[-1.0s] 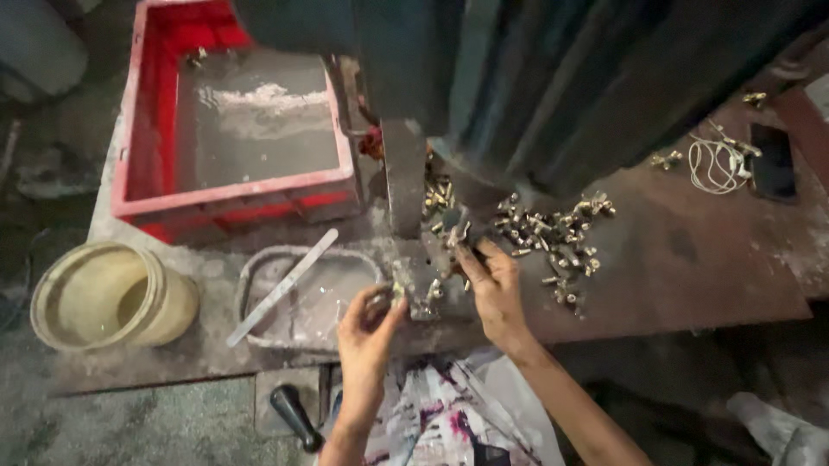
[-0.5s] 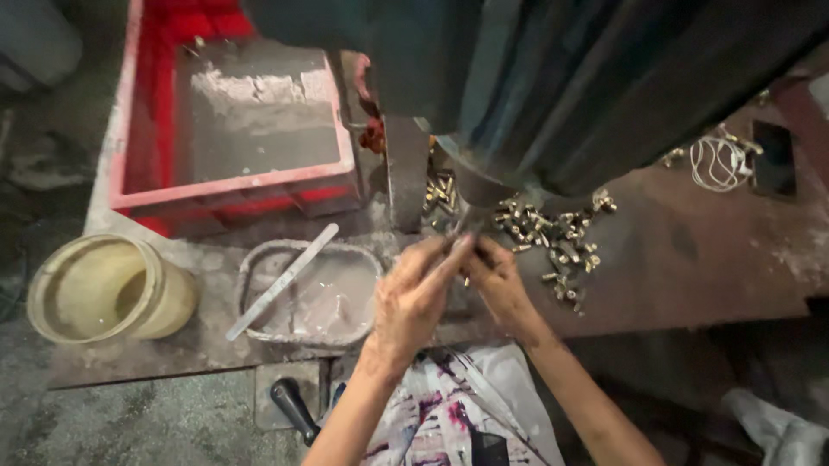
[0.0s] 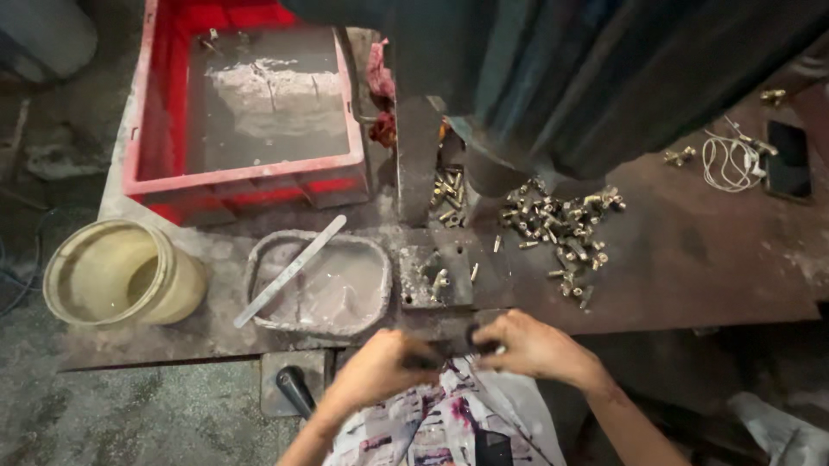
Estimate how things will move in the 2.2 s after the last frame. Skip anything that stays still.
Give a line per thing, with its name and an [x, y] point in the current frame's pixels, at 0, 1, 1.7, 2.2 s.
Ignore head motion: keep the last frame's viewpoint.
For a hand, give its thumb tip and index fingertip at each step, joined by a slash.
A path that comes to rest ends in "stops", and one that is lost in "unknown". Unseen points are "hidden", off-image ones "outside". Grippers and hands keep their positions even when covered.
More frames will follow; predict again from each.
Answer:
small black holder block: [474, 342] [473, 242] [482, 227] [470, 228]
left hand: [432, 343]/[440, 328] [471, 309]/[482, 284] [495, 294]/[492, 282] [523, 286]/[532, 271]
right hand: [484, 346]/[476, 331] [461, 240]/[454, 243] [466, 236]/[463, 225] [450, 239]/[450, 228]

